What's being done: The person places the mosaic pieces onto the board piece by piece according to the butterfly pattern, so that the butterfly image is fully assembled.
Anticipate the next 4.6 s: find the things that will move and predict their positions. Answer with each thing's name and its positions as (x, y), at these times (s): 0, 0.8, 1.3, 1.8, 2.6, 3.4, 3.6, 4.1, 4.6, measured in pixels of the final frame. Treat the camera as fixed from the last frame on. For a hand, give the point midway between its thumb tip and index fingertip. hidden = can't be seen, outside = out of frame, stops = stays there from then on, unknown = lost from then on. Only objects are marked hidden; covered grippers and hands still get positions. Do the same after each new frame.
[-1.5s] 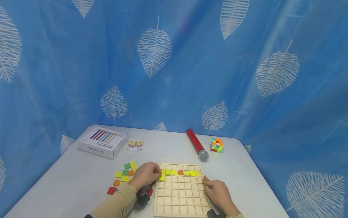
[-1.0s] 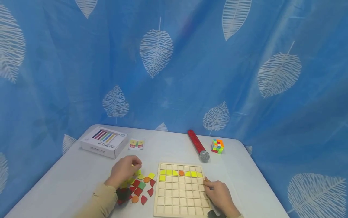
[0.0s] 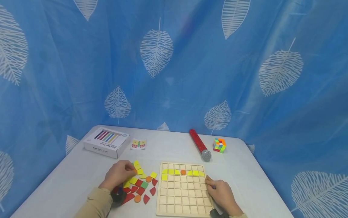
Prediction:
orange round tile: (134, 173) (168, 176) (172, 178) stops
yellow square tile: (140, 172) (140, 172) (140, 172) (140, 172) (140, 172) (140, 172) (140, 172) (144, 170) (171, 175)
left hand: (135, 173) (170, 175) (173, 178) (173, 179) (171, 177) (140, 174) (140, 174) (144, 170) (171, 174)

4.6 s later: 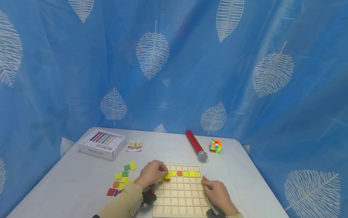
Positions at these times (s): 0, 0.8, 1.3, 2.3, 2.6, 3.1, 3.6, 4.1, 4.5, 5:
yellow square tile: (167, 176) (174, 179) stops
green square tile: (127, 167) (127, 167) (127, 167) (127, 167) (128, 167) (128, 167) (141, 166) (173, 172) (180, 178) (181, 179)
left hand: (168, 175) (174, 178) (173, 178) (124, 169) (125, 169) (125, 167) (139, 166) (171, 172) (179, 176) (179, 178)

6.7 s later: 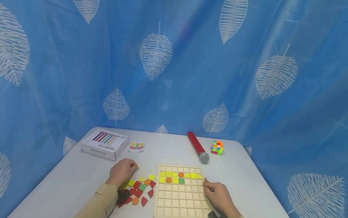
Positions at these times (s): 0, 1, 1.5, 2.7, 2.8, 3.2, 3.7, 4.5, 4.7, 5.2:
yellow square tile: (136, 167) (170, 170) (188, 180) stops
orange round tile: (147, 182) (147, 182) (147, 182) (147, 182) (147, 182) (148, 182) (149, 181) (182, 178) (188, 179) (193, 180)
left hand: (137, 170) (170, 169) (188, 178) (166, 176) (156, 176) (149, 184) (148, 184) (182, 179) (189, 179) (193, 179)

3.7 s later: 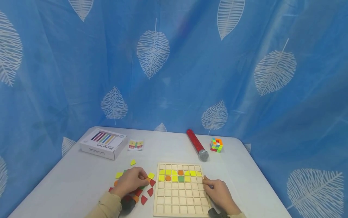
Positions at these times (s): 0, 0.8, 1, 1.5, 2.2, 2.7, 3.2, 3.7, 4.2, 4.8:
orange round tile: (148, 180) (181, 177) (188, 177) (193, 178) stops
yellow square tile: (151, 176) (151, 176) (151, 176) (151, 176) (151, 176) (151, 176) (151, 176) (153, 176) (156, 173) (189, 174)
left hand: (148, 182) (181, 177) (188, 177) (193, 177) (196, 180) (160, 171) (152, 177) (152, 178) (156, 172) (188, 175)

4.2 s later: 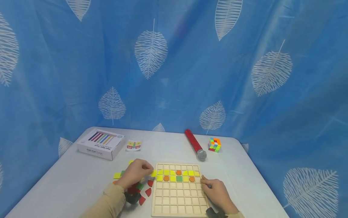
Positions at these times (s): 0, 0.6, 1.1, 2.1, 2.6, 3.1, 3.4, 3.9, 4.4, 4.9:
yellow square tile: (153, 173) (187, 174) (198, 177) stops
yellow quarter-circle tile: (131, 162) (131, 162) (131, 162) (131, 162) (131, 162) (134, 162) (138, 163) (138, 163) (161, 183) (161, 185)
left hand: (154, 172) (185, 175) (197, 176) (178, 171) (131, 163) (132, 166) (134, 164) (137, 165) (160, 187) (160, 190)

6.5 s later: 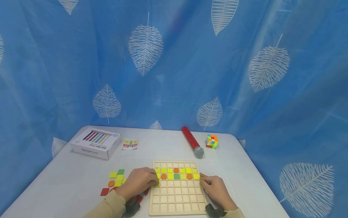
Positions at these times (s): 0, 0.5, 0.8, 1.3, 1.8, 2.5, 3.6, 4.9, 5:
yellow square tile: (113, 175) (113, 175) (113, 175) (113, 175) (112, 174) (161, 180) (164, 183) stops
left hand: (158, 186) (140, 169) (113, 171) (114, 177) (114, 176) (162, 179) (142, 174) (126, 184) (126, 183)

